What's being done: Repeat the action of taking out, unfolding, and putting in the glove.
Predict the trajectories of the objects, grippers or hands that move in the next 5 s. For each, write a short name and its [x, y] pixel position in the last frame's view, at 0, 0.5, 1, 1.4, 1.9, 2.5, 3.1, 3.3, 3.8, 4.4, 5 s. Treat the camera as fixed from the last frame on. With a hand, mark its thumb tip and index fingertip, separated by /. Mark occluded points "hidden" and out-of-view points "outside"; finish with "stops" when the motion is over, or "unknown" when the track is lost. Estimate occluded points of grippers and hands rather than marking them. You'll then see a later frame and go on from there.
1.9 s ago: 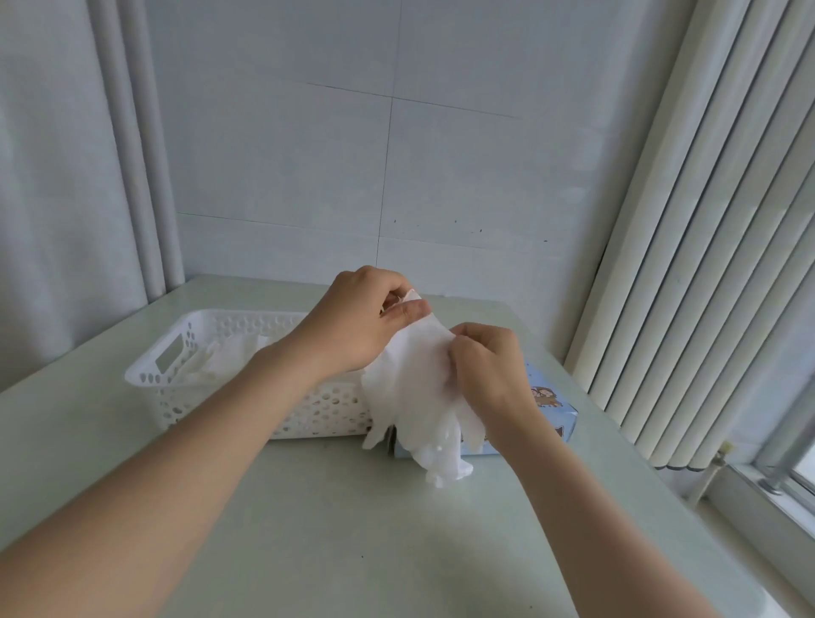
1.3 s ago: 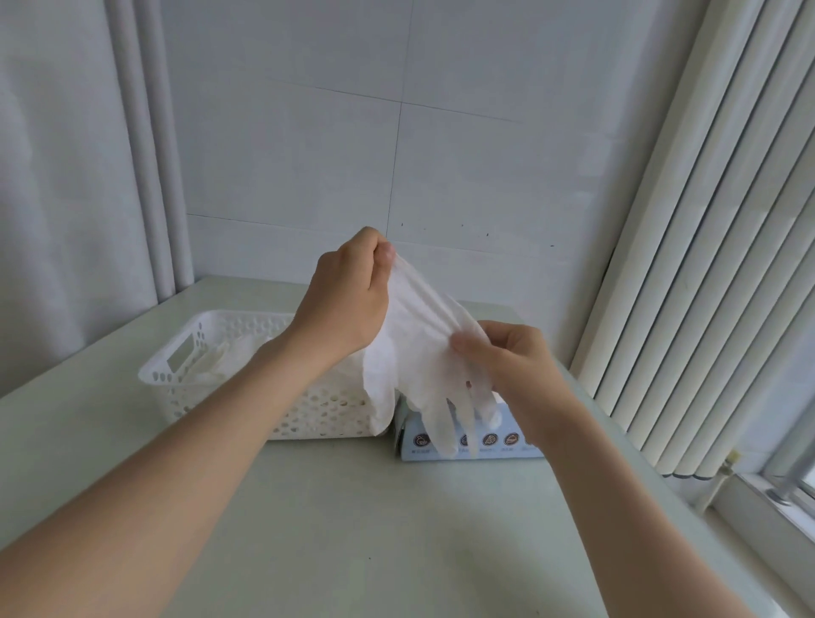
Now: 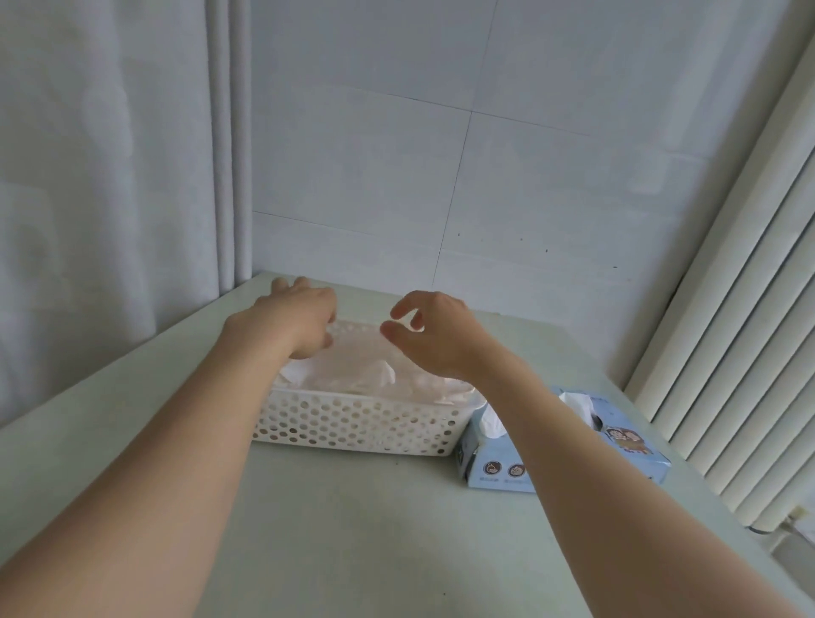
white disposable glove: [363, 364] [372, 373] [381, 376] [406, 382] stops
white disposable glove: [576, 408] [576, 408] [576, 408] [576, 408] [576, 408] [530, 395] [537, 385] [541, 380] [559, 384] [596, 397] [577, 378]
white disposable glove: hidden hidden hidden hidden hidden hidden hidden hidden hidden [519, 385] [519, 412]
left hand: [326, 337]/[326, 316] [368, 403]/[355, 362] [361, 398]/[380, 342] [387, 365]/[405, 350] [477, 376]/[471, 387] [523, 390]/[510, 387] [508, 380]/[508, 361] [526, 377]/[508, 357] [520, 350]/[513, 354] [480, 328]/[485, 333] [549, 344]/[549, 334]
right hand: [383, 323]/[390, 316] [398, 394]/[388, 368] [424, 394]/[412, 382] [425, 395]/[422, 361] [550, 387]/[516, 372] [539, 371]/[521, 364] [575, 356]/[554, 374] [592, 356]/[568, 357] [594, 389]/[584, 354] [651, 400]/[641, 357] [599, 369]/[601, 347]

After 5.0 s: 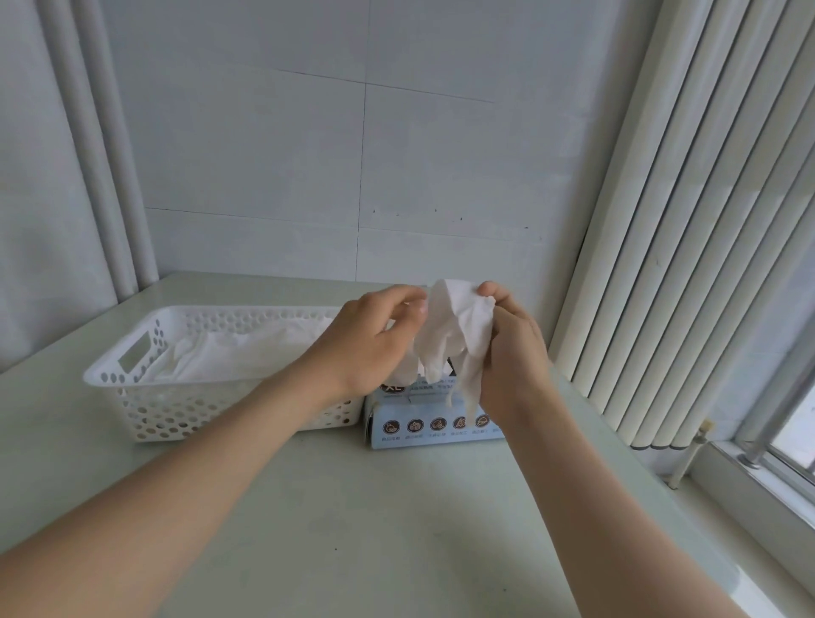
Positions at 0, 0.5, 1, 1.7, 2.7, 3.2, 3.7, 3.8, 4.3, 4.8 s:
white disposable glove: [456, 331] [411, 372] [411, 376] [400, 366] [375, 329] [301, 295] [221, 334] [221, 338] [232, 343] [203, 343]
left hand: [422, 302]/[429, 293] [397, 291]/[407, 304] [401, 306]/[401, 307] [409, 278]/[399, 286] [396, 220]/[385, 239] [294, 242]/[274, 270] [223, 298]/[185, 316] [216, 300]/[176, 314] [274, 351]/[279, 329] [312, 342]/[308, 303]
right hand: [480, 320]/[473, 298] [402, 313]/[417, 330] [443, 329]/[419, 329] [450, 332]/[422, 337] [443, 309]/[461, 336] [373, 247]/[372, 250] [285, 308]/[303, 290] [293, 307]/[309, 284] [315, 362]/[303, 342] [353, 307]/[328, 305]

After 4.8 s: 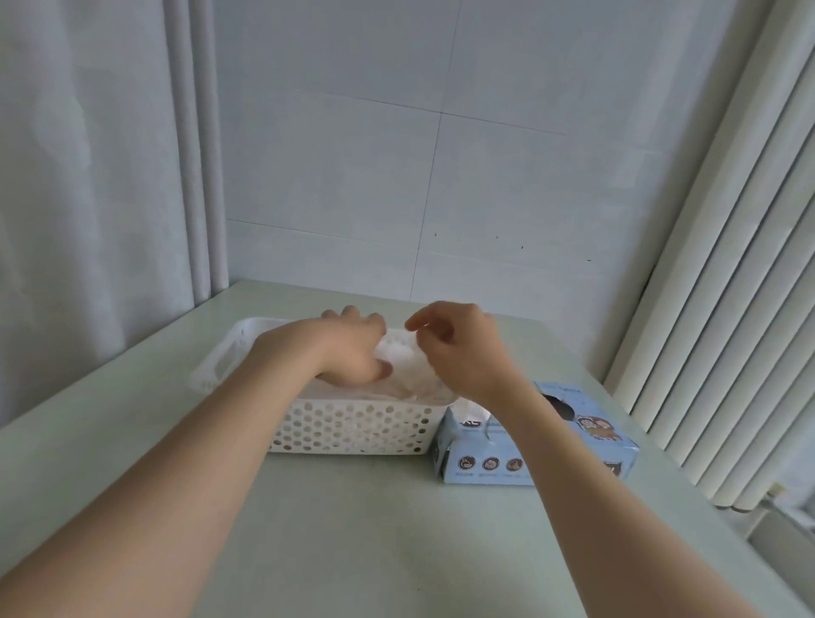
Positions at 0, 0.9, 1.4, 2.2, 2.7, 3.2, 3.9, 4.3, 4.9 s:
white disposable glove: [470, 410] [501, 368] [495, 371] [501, 359] [505, 351] [482, 366] [486, 353] [477, 368] [472, 354]
left hand: [391, 367]/[385, 326] [491, 363]/[476, 375] [466, 298]/[463, 323] [498, 436]/[542, 338] [502, 318]/[495, 347] [489, 298]/[490, 321] [472, 277]/[475, 287] [453, 256]/[457, 268] [451, 275]/[453, 293]
right hand: [433, 335]/[409, 330] [512, 339]/[509, 356] [507, 351]/[512, 323] unknown

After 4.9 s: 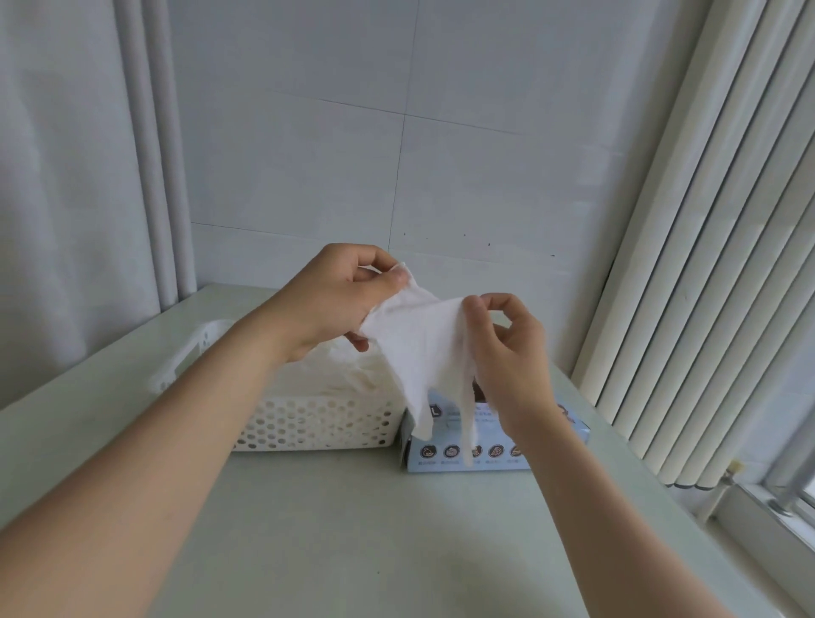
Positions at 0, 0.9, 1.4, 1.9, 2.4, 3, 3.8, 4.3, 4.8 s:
white disposable glove: [425, 347] [271, 358] [301, 367] [280, 365] stops
white disposable glove: hidden hidden hidden hidden hidden [462, 395] [475, 351] [453, 369] [429, 375]
left hand: [403, 272]/[406, 289] [221, 331]/[226, 322] [300, 372]/[316, 367] [451, 388]/[432, 375] [459, 414]/[439, 383] [459, 416]/[438, 391] [451, 328]/[426, 360] [442, 293]/[405, 328] [403, 282]/[400, 300]
right hand: [475, 297]/[470, 315] [348, 317]/[340, 303] [350, 354]/[334, 356] [497, 383]/[487, 381] [471, 398]/[504, 405] [466, 366]/[461, 376] [512, 293]/[480, 319] [479, 331]/[467, 346] [443, 339]/[429, 351]

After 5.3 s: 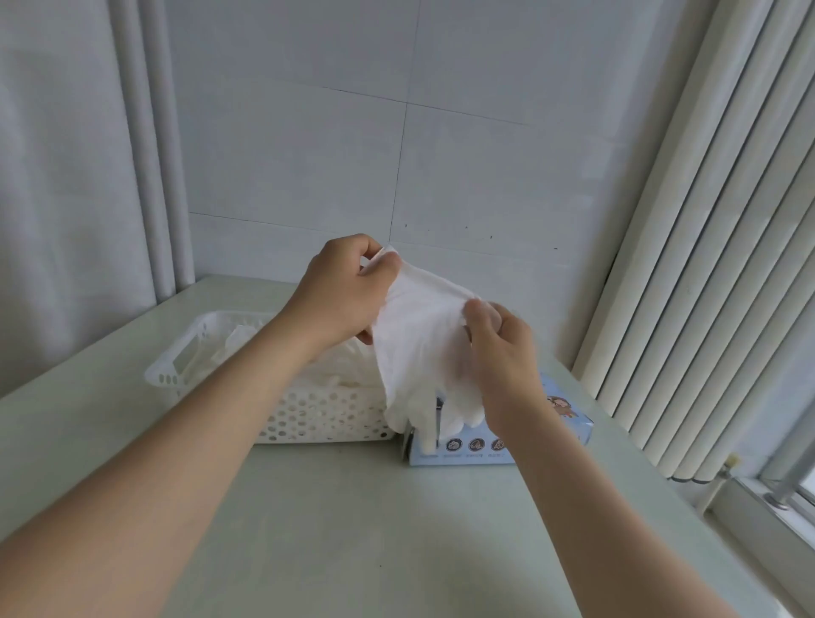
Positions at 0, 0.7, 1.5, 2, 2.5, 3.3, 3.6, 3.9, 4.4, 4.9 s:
white disposable glove: [423, 344] [315, 335] [328, 354] [294, 357] stops
white disposable glove: hidden hidden hidden hidden hidden [462, 387] [489, 366] [508, 351] [474, 347] [455, 367]
left hand: [393, 254]/[389, 276] [282, 291]/[257, 329] [325, 345]/[331, 321] [346, 324]/[354, 314] [452, 379]/[448, 383] [464, 386]/[442, 393] [458, 392]/[442, 388] [485, 377]/[460, 348] [458, 298]/[435, 333] [426, 278]/[433, 310]
right hand: [471, 308]/[479, 342] [354, 278]/[361, 295] [361, 365]/[341, 330] [388, 331]/[364, 318] [481, 377]/[486, 372] [480, 377]/[484, 394] [513, 325]/[505, 355] [541, 295]/[519, 337] [514, 301]/[504, 367] [471, 342]/[457, 346]

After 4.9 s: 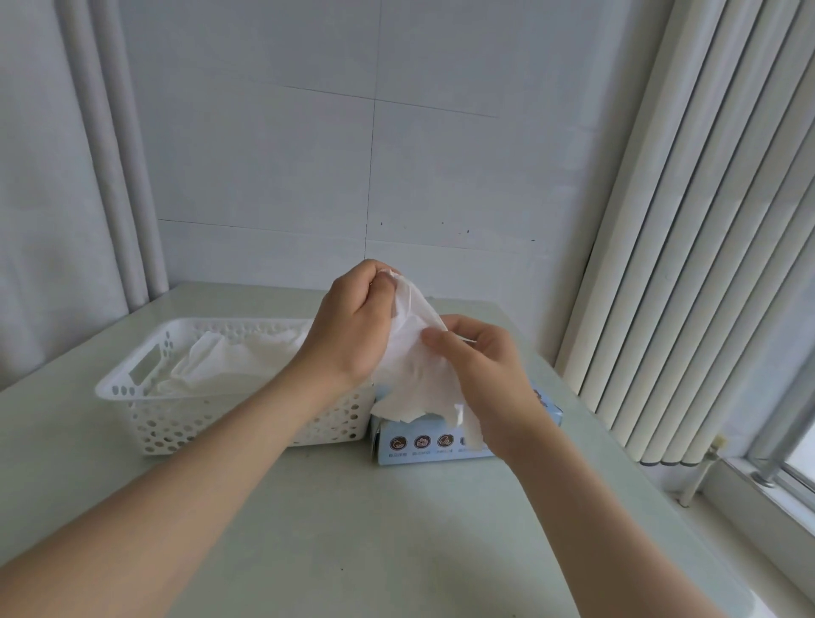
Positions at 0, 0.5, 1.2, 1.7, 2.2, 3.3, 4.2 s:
white disposable glove: [418, 363] [412, 374] [358, 336] [251, 329] [267, 359] stops
left hand: [382, 275]/[389, 307] [414, 293]/[386, 321] [339, 243]/[350, 257] [268, 264]/[269, 280] [185, 325]/[196, 289] [318, 330]/[335, 327] [439, 405]/[421, 386]
right hand: [432, 337]/[418, 342] [435, 317]/[422, 330] [444, 311]/[424, 327] [361, 282]/[369, 299] [334, 305]/[331, 290] [405, 333]/[378, 326] [472, 393]/[478, 391]

